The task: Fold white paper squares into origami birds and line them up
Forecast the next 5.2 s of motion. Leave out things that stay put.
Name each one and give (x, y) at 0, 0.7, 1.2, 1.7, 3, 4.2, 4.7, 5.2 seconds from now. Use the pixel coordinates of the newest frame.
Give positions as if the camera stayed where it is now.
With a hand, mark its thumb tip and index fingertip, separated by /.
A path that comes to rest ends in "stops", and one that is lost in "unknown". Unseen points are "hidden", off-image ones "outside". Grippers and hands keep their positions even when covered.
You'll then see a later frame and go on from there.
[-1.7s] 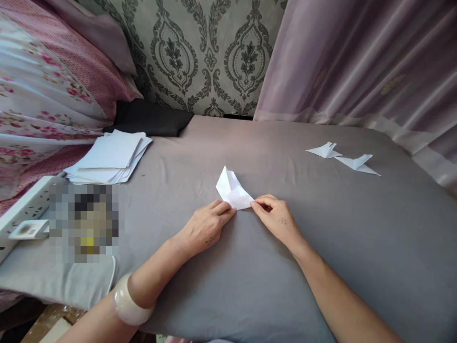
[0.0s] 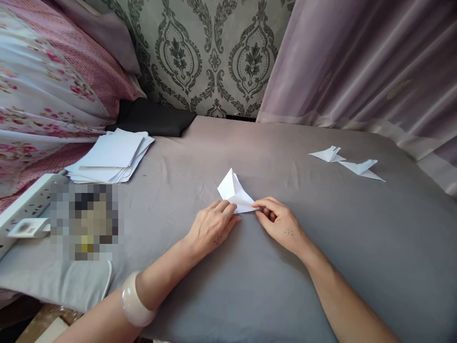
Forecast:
left hand: (238, 217)/(233, 214) (243, 212)/(235, 215) (245, 213)/(234, 214) (245, 213)/(234, 215) (243, 213)/(235, 213) (238, 210)/(235, 214) (240, 210)/(235, 214) (242, 209)/(237, 212)

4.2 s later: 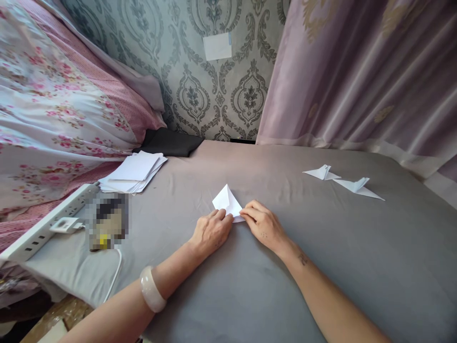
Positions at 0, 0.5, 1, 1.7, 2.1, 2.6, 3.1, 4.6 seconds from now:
white folded origami paper: (228, 203) (227, 202) (226, 202) (227, 203) (228, 204) (228, 204) (224, 204) (295, 183)
left hand: (229, 219)/(227, 224) (230, 220)/(226, 225) (232, 219)/(229, 223) (222, 226)/(229, 224) (223, 229)/(239, 221) (221, 227)/(238, 217) (220, 222)/(225, 216) (296, 176)/(302, 162)
right hand: (244, 214)/(238, 216) (242, 215)/(238, 219) (241, 216)/(239, 221) (245, 221)/(241, 225) (256, 222)/(245, 224) (261, 218)/(251, 221) (239, 222)/(234, 219) (291, 164)/(286, 170)

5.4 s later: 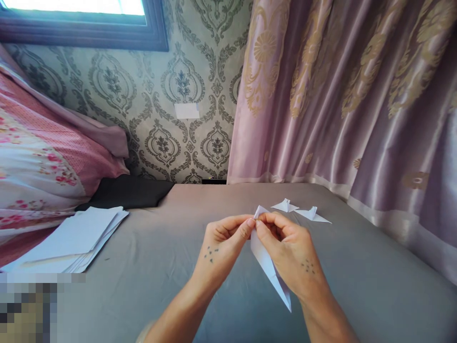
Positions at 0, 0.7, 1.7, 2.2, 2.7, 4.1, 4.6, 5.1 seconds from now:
white folded origami paper: (263, 250) (253, 251) (264, 263) (256, 238) (249, 225) (240, 223) (254, 240) (256, 241)
left hand: (257, 222)/(261, 218) (256, 223)/(259, 223) (273, 241)/(272, 230) (247, 216)/(249, 217) (245, 216)/(247, 211) (231, 208)/(233, 205) (252, 228)/(259, 226) (252, 231)/(257, 226)
right hand: (257, 222)/(254, 227) (267, 219)/(266, 214) (266, 218)/(262, 223) (259, 227)/(257, 206) (253, 224)/(253, 229) (256, 247)/(241, 239) (255, 236)/(260, 221) (255, 231)/(262, 216)

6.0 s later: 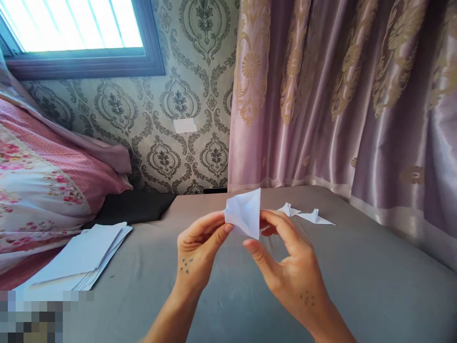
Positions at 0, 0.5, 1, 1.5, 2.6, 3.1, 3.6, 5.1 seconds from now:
white folded origami paper: (245, 213) (241, 221) (250, 236) (255, 247) (246, 250) (246, 246) (242, 224) (241, 227)
left hand: (231, 227)/(223, 214) (234, 235)/(228, 224) (238, 242)/(241, 236) (237, 247)/(242, 241) (233, 242)/(231, 234) (242, 245)/(240, 238) (245, 229)/(240, 225) (240, 226)/(237, 227)
right hand: (252, 236)/(255, 216) (248, 248)/(243, 235) (266, 242)/(252, 217) (271, 255)/(253, 230) (261, 253)/(255, 225) (253, 245)/(250, 231) (246, 232)/(241, 223) (250, 228)/(243, 221)

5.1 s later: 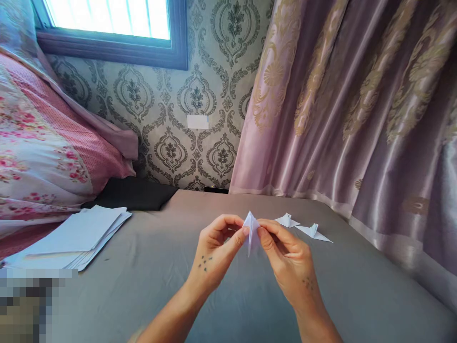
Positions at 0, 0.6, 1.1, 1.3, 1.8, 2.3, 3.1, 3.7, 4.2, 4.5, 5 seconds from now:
white folded origami paper: (251, 230) (252, 231) (251, 232) (252, 231) (250, 235) (246, 237) (252, 242) (250, 244) (240, 236) (252, 228) (251, 227)
left hand: (250, 229)/(246, 229) (252, 233)/(249, 231) (252, 231)/(250, 230) (252, 231)/(249, 229) (249, 229)/(248, 230) (245, 223)/(245, 231) (255, 237)/(248, 234) (250, 230)/(244, 223) (235, 215)/(235, 225) (246, 223)/(245, 229) (247, 232)/(244, 246)
right hand: (259, 232)/(252, 224) (259, 232)/(256, 223) (258, 234)/(259, 229) (259, 236)/(260, 236) (259, 239)/(256, 240) (256, 242)/(253, 244) (258, 242)/(261, 251) (255, 240)/(255, 244) (247, 239)/(244, 239) (257, 231)/(257, 241) (259, 226)/(257, 241)

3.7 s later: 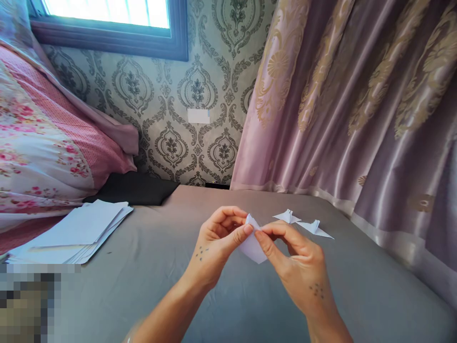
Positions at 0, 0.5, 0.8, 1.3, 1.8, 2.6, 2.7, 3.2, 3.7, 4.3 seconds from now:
white folded origami paper: (252, 240) (242, 232) (254, 224) (253, 223) (245, 225) (256, 237) (256, 238) (254, 245) (256, 251) (256, 255)
left hand: (252, 226)/(246, 218) (237, 211)/(236, 221) (248, 219)/(247, 224) (249, 228)/(246, 242) (241, 222)/(232, 232) (255, 230)/(252, 229) stops
right hand: (258, 236)/(258, 240) (250, 235)/(245, 235) (259, 227)/(259, 237) (261, 222)/(259, 237) (258, 237)/(249, 219) (262, 229)/(264, 222) (262, 229)/(265, 221) (261, 231)/(262, 230) (259, 232)/(259, 234) (257, 234)/(256, 234)

